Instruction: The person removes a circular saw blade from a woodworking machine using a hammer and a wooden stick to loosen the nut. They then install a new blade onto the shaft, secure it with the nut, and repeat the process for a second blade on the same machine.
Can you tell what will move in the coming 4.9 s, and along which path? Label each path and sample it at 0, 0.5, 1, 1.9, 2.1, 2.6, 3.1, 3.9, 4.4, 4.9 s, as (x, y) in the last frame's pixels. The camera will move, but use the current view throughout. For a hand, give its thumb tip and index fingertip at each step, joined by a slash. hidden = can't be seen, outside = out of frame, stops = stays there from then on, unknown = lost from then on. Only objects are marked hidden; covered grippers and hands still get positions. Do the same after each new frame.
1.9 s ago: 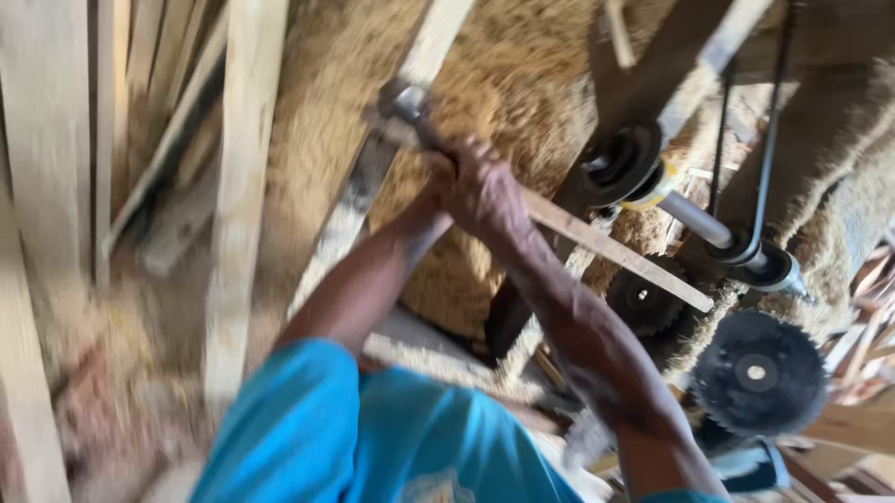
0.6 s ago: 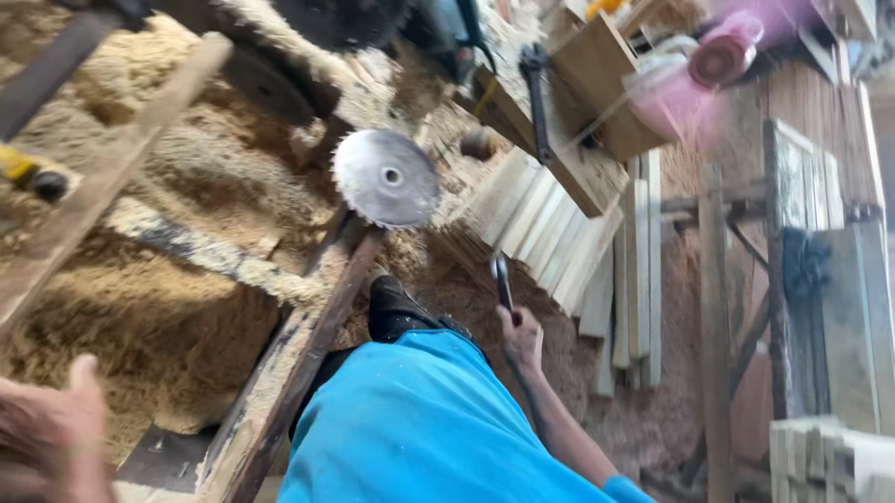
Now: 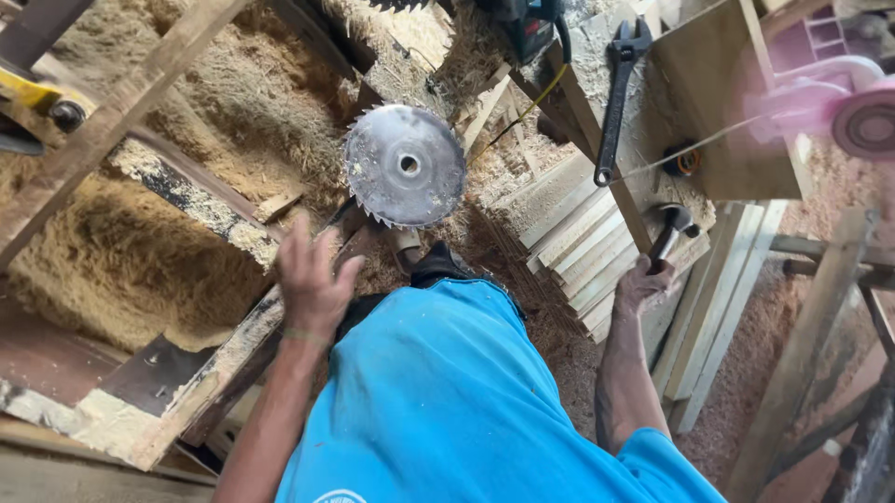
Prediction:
small dark steel circular saw blade: (406, 165) (398, 167) (270, 288) (258, 300) (256, 301) (249, 299) (223, 281) (48, 353) (61, 354) (84, 338)
left hand: (359, 260)/(330, 229) (431, 220)/(393, 178) (333, 309)/(281, 305) (326, 310)/(272, 308) (326, 311)/(272, 310) (323, 306)/(271, 304) (311, 281)/(257, 287) (197, 341)/(104, 313) outside/(46, 284) (35, 317)/(76, 286)
right hand: (646, 255)/(656, 258) (517, 199)/(517, 200) (446, 131)/(440, 153) (413, 43)/(415, 57) (421, 60)/(414, 69) (425, 38)/(428, 44) (331, 187)/(322, 182) (172, 322)/(171, 297) (217, 241)/(230, 224) (215, 230)/(202, 237)

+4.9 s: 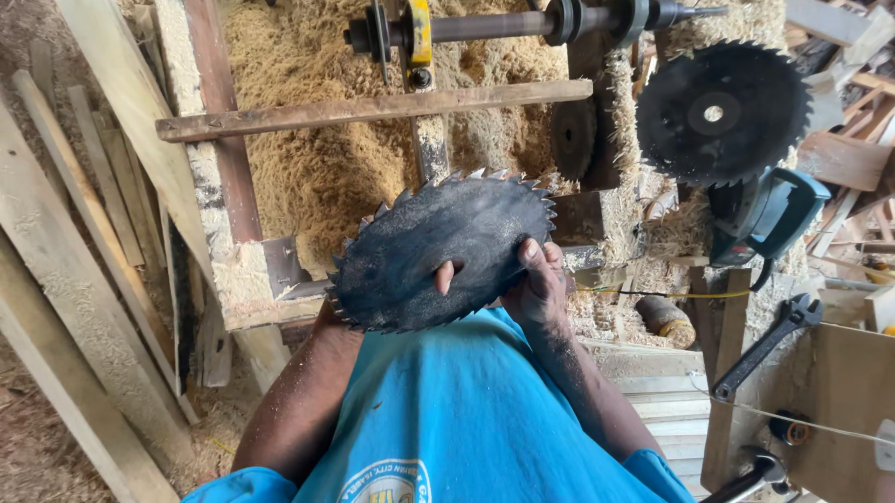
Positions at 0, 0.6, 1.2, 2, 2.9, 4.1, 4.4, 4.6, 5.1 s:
small dark steel circular saw blade: (445, 254) (435, 249) (438, 205) (427, 228) (444, 200) (445, 124) (441, 117) (441, 113) (442, 110)
left hand: (433, 221)/(445, 215) (348, 214)/(359, 214) (380, 179)/(389, 161) (424, 198)/(422, 185) (417, 167)/(418, 158) (380, 126)/(390, 140) (375, 122)/(383, 139) (378, 118)/(391, 135) (379, 120)/(390, 135)
right hand: (533, 244)/(510, 238) (509, 238)/(496, 243) (530, 206)/(480, 205) (460, 207)/(455, 201) (490, 209)/(480, 210) (503, 83)/(498, 97) (496, 67)/(493, 86) (496, 67)/(494, 86) (495, 60)/(496, 74)

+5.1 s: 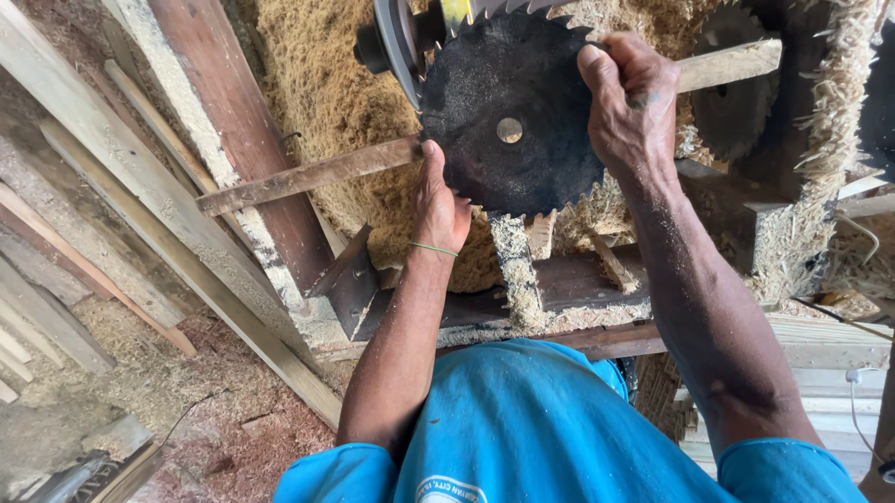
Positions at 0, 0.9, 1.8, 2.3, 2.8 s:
small dark steel circular saw blade: (510, 123) (513, 118) (547, 258) (573, 285) (533, 244)
left hand: (426, 145)/(448, 136) (431, 150)/(453, 134) (490, 304)/(483, 284) (570, 346)/(552, 325) (489, 249)/(478, 248)
right hand: (594, 54)/(595, 73) (587, 37)/(589, 64) (584, 245)/(571, 248) (549, 285)/(523, 254) (571, 241)/(571, 241)

